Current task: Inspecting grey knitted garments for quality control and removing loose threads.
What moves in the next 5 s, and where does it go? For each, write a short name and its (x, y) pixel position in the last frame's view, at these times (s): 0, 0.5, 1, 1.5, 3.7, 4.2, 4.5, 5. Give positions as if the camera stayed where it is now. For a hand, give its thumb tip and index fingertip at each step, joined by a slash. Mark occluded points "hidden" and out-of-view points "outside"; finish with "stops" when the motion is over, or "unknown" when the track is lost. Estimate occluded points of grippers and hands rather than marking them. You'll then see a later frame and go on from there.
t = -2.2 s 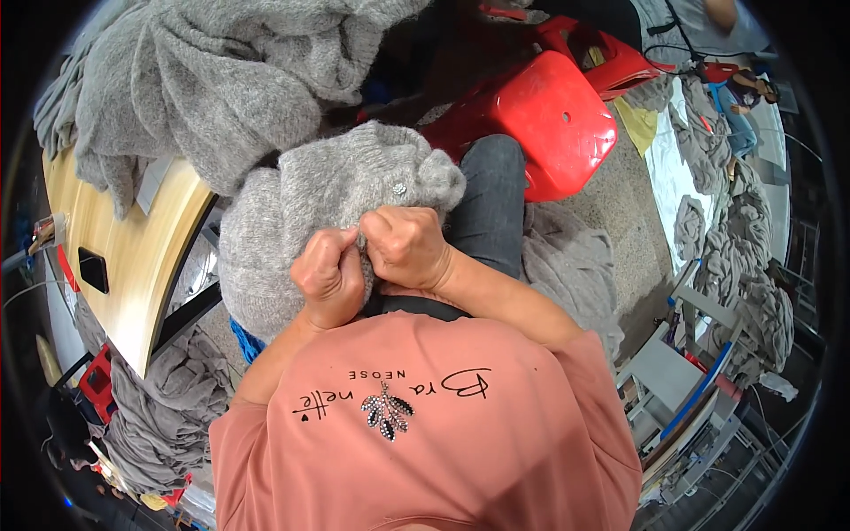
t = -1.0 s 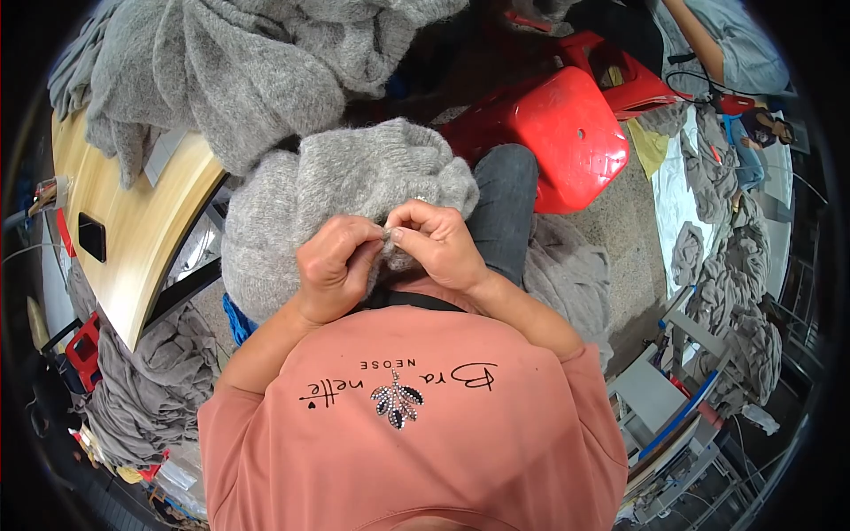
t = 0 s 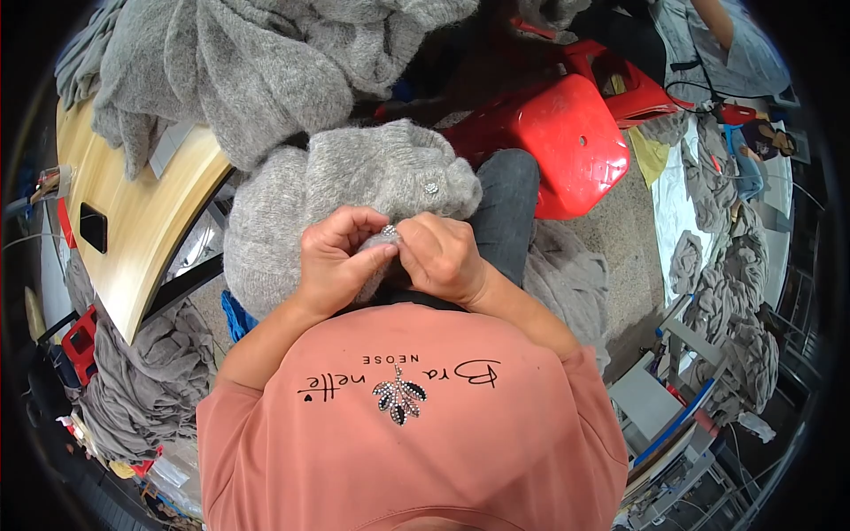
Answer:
grey knitted cardigan: (345, 196) (344, 197) (345, 193) (343, 190) (499, 123) (618, 43) (770, 183) (619, 294)
grey knitted cardigan: hidden hidden hidden hidden hidden (538, 260) (538, 260) (435, 160)
left hand: (393, 248)/(382, 226) (385, 239)/(376, 239) (373, 229)/(366, 232) (377, 235)/(380, 219) (794, 315)/(777, 101) (530, 26)/outside (711, 345)/(748, 356) (417, 178)/(436, 146)
right hand: (405, 240)/(411, 238) (402, 239)/(403, 233) (395, 231)/(396, 228) (410, 231)/(408, 222) (490, 169)/(542, 131) (459, 247)/(479, 230) (431, 232)/(434, 221) (420, 235)/(419, 226)

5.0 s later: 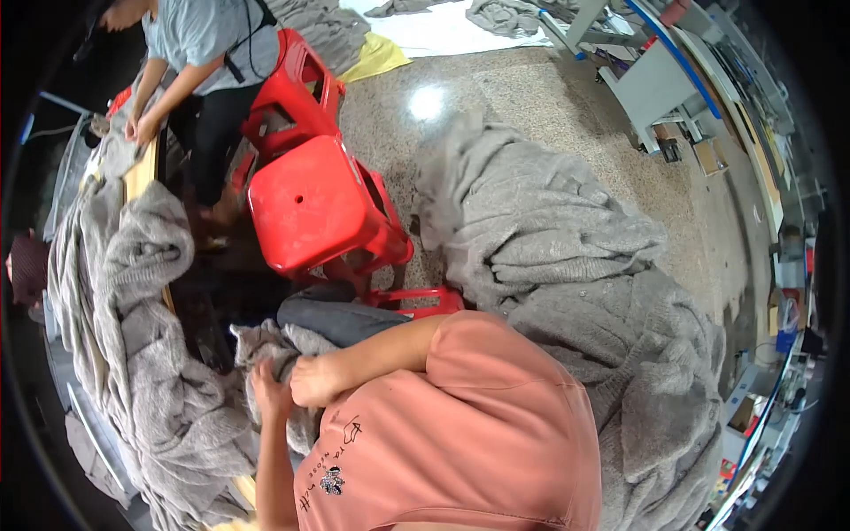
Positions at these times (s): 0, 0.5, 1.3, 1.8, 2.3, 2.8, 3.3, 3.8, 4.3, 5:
grey knitted cardigan: (276, 365) (296, 379) (277, 486) (287, 468) (230, 469) (255, 518) (356, 420) (285, 452) (292, 459) (259, 454)
left hand: (291, 377)/(270, 359) (317, 436)/(300, 423) outside (262, 516)/(260, 500) (197, 524)/(189, 510) outside (450, 481)/(449, 485) (309, 446)/(306, 437) (289, 517)/(292, 514) outside/(300, 528)
right hand: (320, 397)/(317, 393) (338, 376)/(327, 374) (317, 398)/(282, 382) (295, 374)/(276, 365) (259, 361)/(254, 369) (330, 455)/(325, 458) (299, 384)/(279, 373) (323, 443)/(316, 453) (337, 388)/(329, 391) (253, 338)/(245, 333)

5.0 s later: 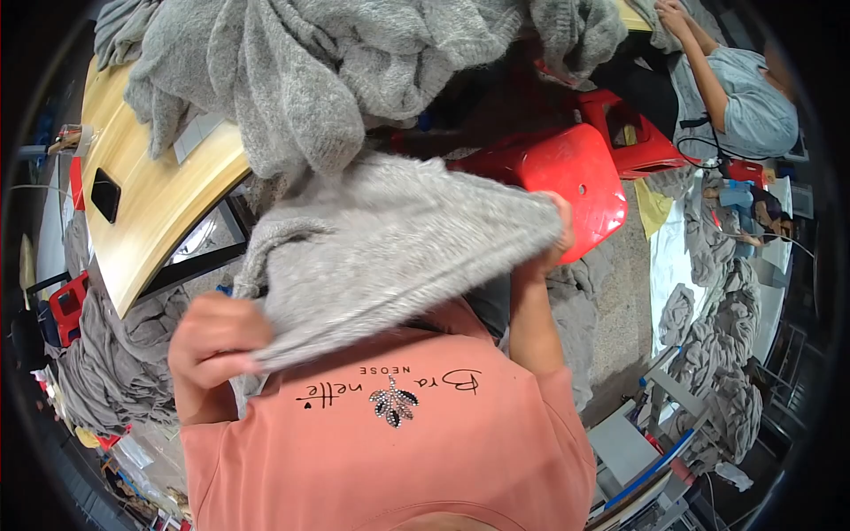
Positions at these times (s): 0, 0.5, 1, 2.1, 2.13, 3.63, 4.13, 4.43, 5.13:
grey knitted cardigan: (385, 246) (390, 209) (506, 358) (457, 249) (461, 250) (425, 221) (439, 219) (433, 218) (426, 214)
left hand: (256, 351)/(261, 340) (274, 158)/(286, 122) (91, 176)/(94, 121) (254, 223)/(253, 203) (254, 221)/(253, 200) (413, 229)/(410, 231) (433, 224)/(430, 223) (430, 234)/(426, 243) (415, 236)/(419, 235)
right hand: (525, 206)/(531, 196) (532, 241)/(540, 231) (663, 355)/(660, 366) (564, 269)/(575, 265) (573, 263)/(586, 260) (438, 252)/(441, 235) (425, 273)/(423, 261) (426, 258)/(428, 249) (431, 243)/(423, 234)

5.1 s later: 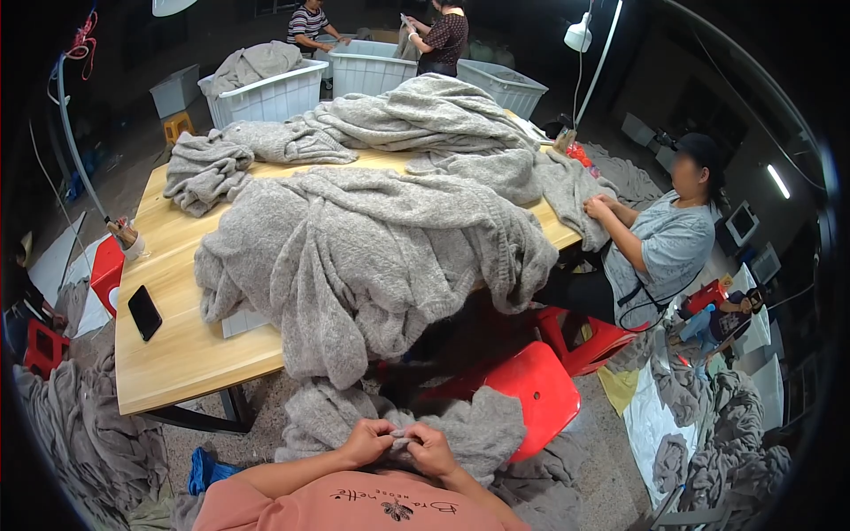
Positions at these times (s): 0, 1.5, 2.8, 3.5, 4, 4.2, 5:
grey knitted cardigan: (405, 422) (445, 434) (453, 441) (335, 426) (324, 423) stops
left hand: (397, 437)/(400, 437) (376, 432)/(373, 429) (384, 453)/(390, 451) (386, 448)/(381, 446) (382, 445)/(381, 443) (385, 444)/(383, 442) (375, 428)/(371, 431)
right hand: (409, 443)/(403, 437) (419, 440)/(419, 432) (383, 446)/(383, 441) (389, 444)/(393, 444) (381, 436)/(386, 438) (385, 437)/(389, 439) (442, 439)/(439, 434)

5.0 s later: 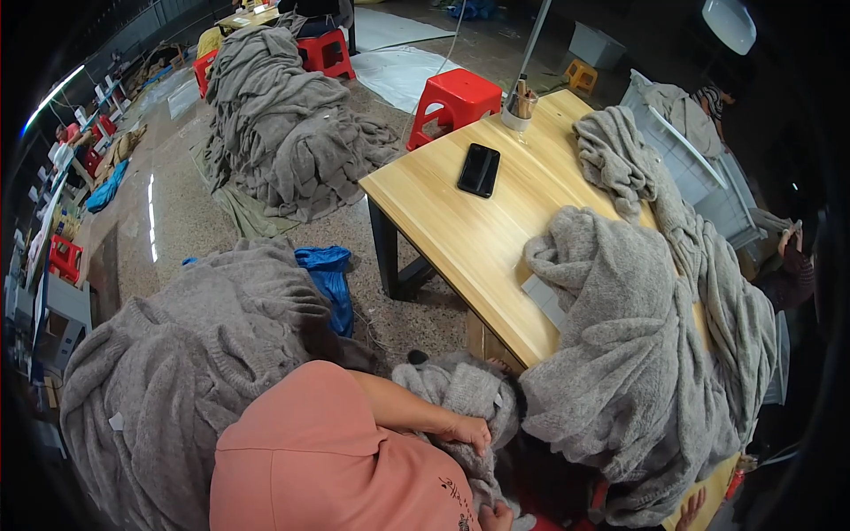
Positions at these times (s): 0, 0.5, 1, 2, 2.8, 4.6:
left hand: (483, 457)/(479, 454) (478, 478)/(476, 473) (483, 474)/(484, 474) (478, 470)/(483, 469) (474, 466)/(477, 466) (474, 461)/(476, 457)
right hand: (479, 507)/(481, 501) (488, 487)/(489, 482) (484, 481)/(486, 479) (474, 475)/(475, 476) (479, 468)/(476, 475) (472, 471)/(476, 466)

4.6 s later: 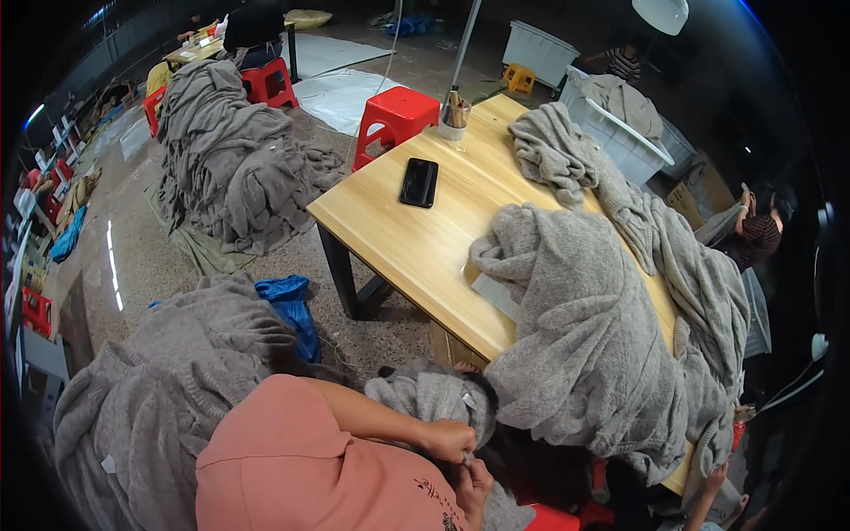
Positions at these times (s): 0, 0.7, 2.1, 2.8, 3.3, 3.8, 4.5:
left hand: (457, 460)/(458, 456) (456, 472)/(456, 470) (485, 447)/(483, 448) (478, 478)/(477, 478) (474, 472)/(478, 468) (464, 467)/(468, 465) (460, 467)/(460, 465)
right hand: (458, 470)/(460, 465) (463, 469)/(465, 472) (482, 502)/(483, 496) (480, 486)/(482, 481) (480, 476)/(482, 472) (467, 475)/(465, 472) (458, 473)/(456, 476)

